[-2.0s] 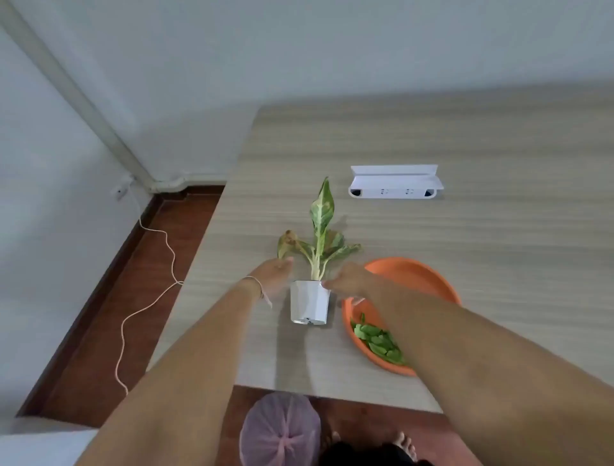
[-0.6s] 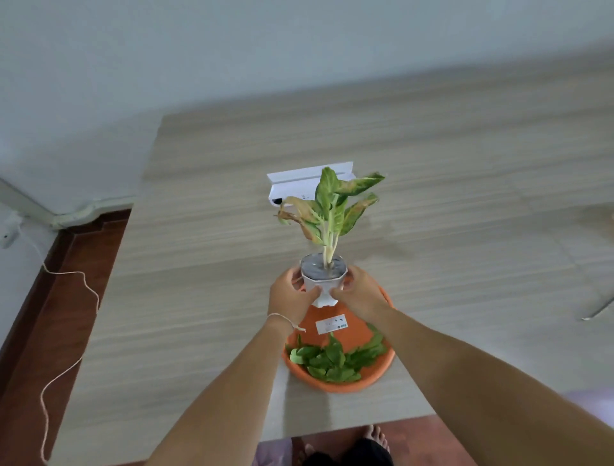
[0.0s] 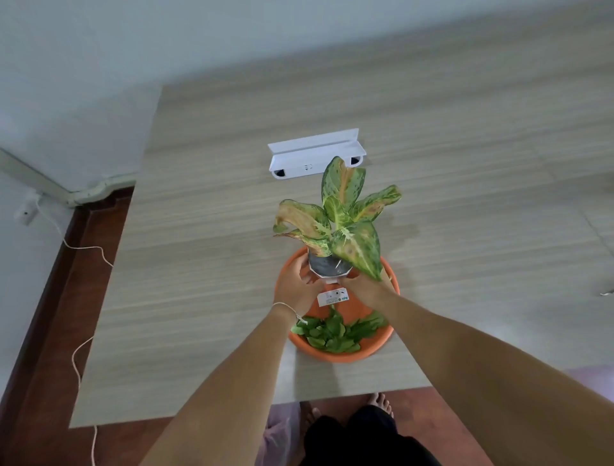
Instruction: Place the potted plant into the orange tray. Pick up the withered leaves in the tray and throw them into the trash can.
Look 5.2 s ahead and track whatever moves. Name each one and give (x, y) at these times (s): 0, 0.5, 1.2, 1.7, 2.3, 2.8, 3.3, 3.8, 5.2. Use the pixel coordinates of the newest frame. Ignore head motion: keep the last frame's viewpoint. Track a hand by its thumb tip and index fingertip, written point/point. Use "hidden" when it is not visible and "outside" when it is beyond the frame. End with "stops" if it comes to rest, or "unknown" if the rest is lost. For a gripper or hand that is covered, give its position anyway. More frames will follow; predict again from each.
bunch of green leaves: hidden hidden (325, 329) (335, 308) (295, 301) (202, 408) (244, 439) (256, 422) (264, 435)
left hand: (325, 282)/(320, 252) (301, 339)/(308, 316) (302, 319)/(316, 318) (300, 313)/(305, 311) (252, 328)/(255, 331) outside outside (226, 465)/(228, 464) outside
right hand: (338, 279)/(346, 258) (321, 336)/(325, 314) (343, 322)/(325, 321) (352, 308)/(341, 309) (310, 317)/(301, 320) (180, 460)/(171, 461) outside (243, 448)/(245, 439) outside/(185, 457)

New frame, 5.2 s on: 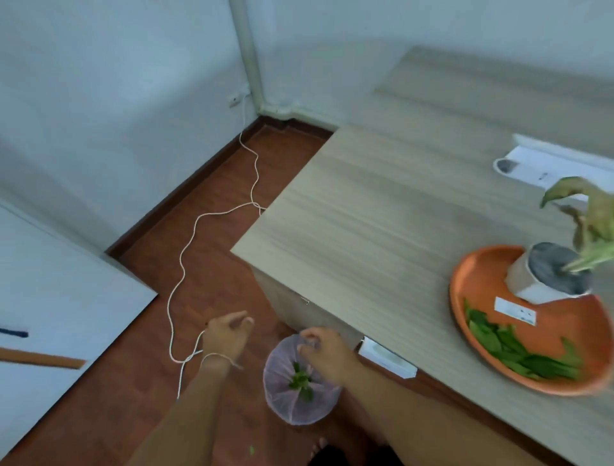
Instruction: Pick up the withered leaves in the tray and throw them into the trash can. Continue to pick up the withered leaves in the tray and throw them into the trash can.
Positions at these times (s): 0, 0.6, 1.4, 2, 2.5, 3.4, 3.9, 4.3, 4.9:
bunch of green leaves: hidden hidden (419, 334) (431, 327) (442, 311) (297, 319) (302, 357) (304, 381) (304, 381)
left hand: (252, 322)/(247, 317) (397, 280)/(393, 269) (486, 335)/(492, 322) (489, 318)/(498, 322) (503, 311)/(509, 308) (239, 347)/(240, 341) (261, 376)/(259, 369) (264, 375)/(269, 371) (277, 372)/(282, 372)
right hand: (302, 347)/(299, 338) (489, 314)/(477, 307) (530, 362)/(526, 349) (548, 347)/(534, 339) (564, 339)/(547, 328) (281, 333)/(281, 335) (291, 364)/(302, 369) (303, 358)/(312, 370) (315, 372)/(315, 371)

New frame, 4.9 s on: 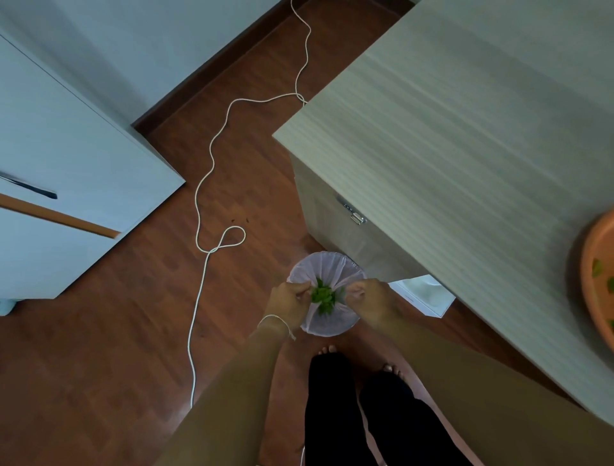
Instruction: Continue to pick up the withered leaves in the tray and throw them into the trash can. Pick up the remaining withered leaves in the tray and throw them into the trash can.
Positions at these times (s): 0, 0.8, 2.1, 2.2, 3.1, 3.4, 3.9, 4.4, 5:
bunch of green leaves: outside outside outside outside outside outside outside (531, 230) (330, 275)
left hand: (307, 290)/(312, 290) (315, 302)/(320, 303) outside outside outside outside outside (578, 224)/(582, 218) (322, 281)/(320, 279)
right hand: (350, 299)/(349, 298) (367, 305)/(361, 302) outside outside outside outside outside (609, 248)/(613, 243) (350, 286)/(350, 281)

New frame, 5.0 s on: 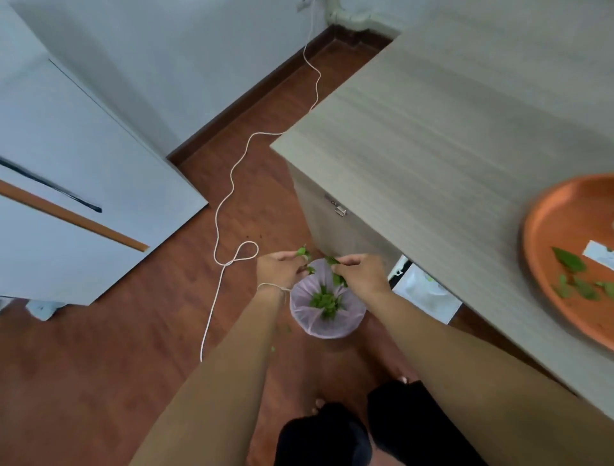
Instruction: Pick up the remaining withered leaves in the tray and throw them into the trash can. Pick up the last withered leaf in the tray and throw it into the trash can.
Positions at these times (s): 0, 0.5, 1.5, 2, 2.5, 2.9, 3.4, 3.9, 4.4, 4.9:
bunch of green leaves: (322, 266) (332, 295) (330, 305) stops
small bunch of green leaves: (579, 279) (579, 279) (579, 279) (579, 279) (579, 279) (579, 279) (593, 285) (574, 285) (600, 286) outside
left hand: (308, 261)/(306, 259) (324, 294)/(322, 296) (320, 291)/(324, 290) (300, 236)/(304, 233) (541, 185)/(558, 184) (600, 264)/outside (594, 292)/(593, 274) (588, 261)/(581, 267) (584, 265)/(589, 273) outside
right hand: (332, 266)/(334, 262) (336, 290)/(339, 289) (333, 294)/(336, 302) (334, 249)/(332, 263) outside/(605, 250) outside (613, 294)/outside outside/(593, 278) outside outside

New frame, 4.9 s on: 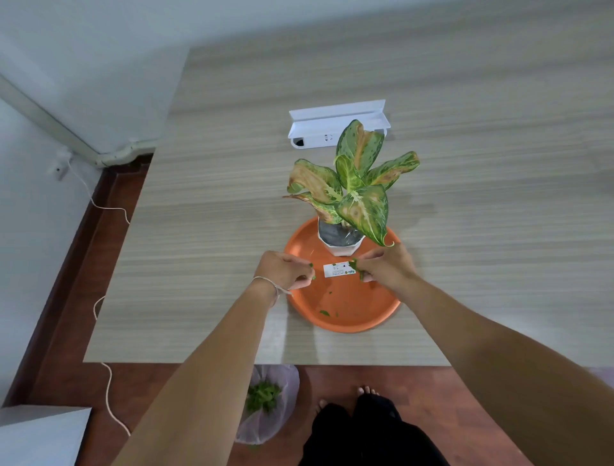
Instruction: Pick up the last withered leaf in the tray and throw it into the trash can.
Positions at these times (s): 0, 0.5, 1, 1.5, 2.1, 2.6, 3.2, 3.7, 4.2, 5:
small bunch of green leaves: (356, 267) (297, 289) (207, 378) (221, 408) (251, 393) (256, 395) stops
left hand: (313, 276)/(312, 270) (262, 307)/(258, 307) (179, 427)/(173, 423) (192, 446)/(191, 443) (217, 418)/(221, 408) (221, 414)/(224, 408) (217, 422)/(216, 414) (158, 374)/(157, 368) (319, 305)/(319, 300) (322, 301)/(325, 302)
right hand: (360, 269)/(359, 269) (294, 293)/(297, 293) (196, 390)/(195, 395) (203, 420)/(210, 417) (238, 391)/(239, 391) (242, 401)/(243, 396) (238, 403)/(238, 407) (184, 376)/(174, 372) (345, 302)/(341, 303) (346, 297)/(353, 301)

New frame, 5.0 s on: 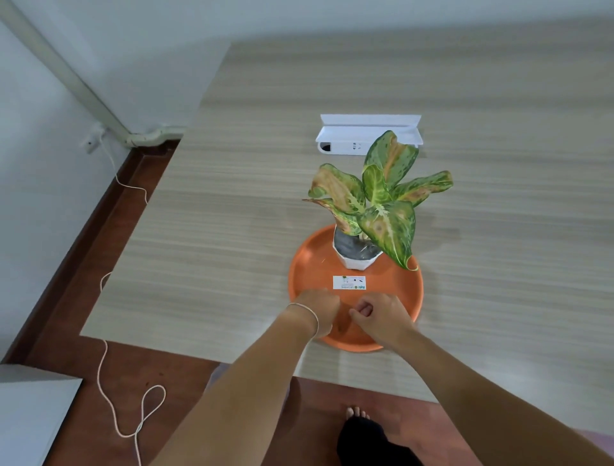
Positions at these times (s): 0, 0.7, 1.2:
left hand: (327, 314)/(330, 315) (221, 337)/(222, 335) (120, 447)/(120, 445)
right hand: (353, 314)/(359, 319) (261, 316)/(263, 322) (145, 414)/(140, 418)

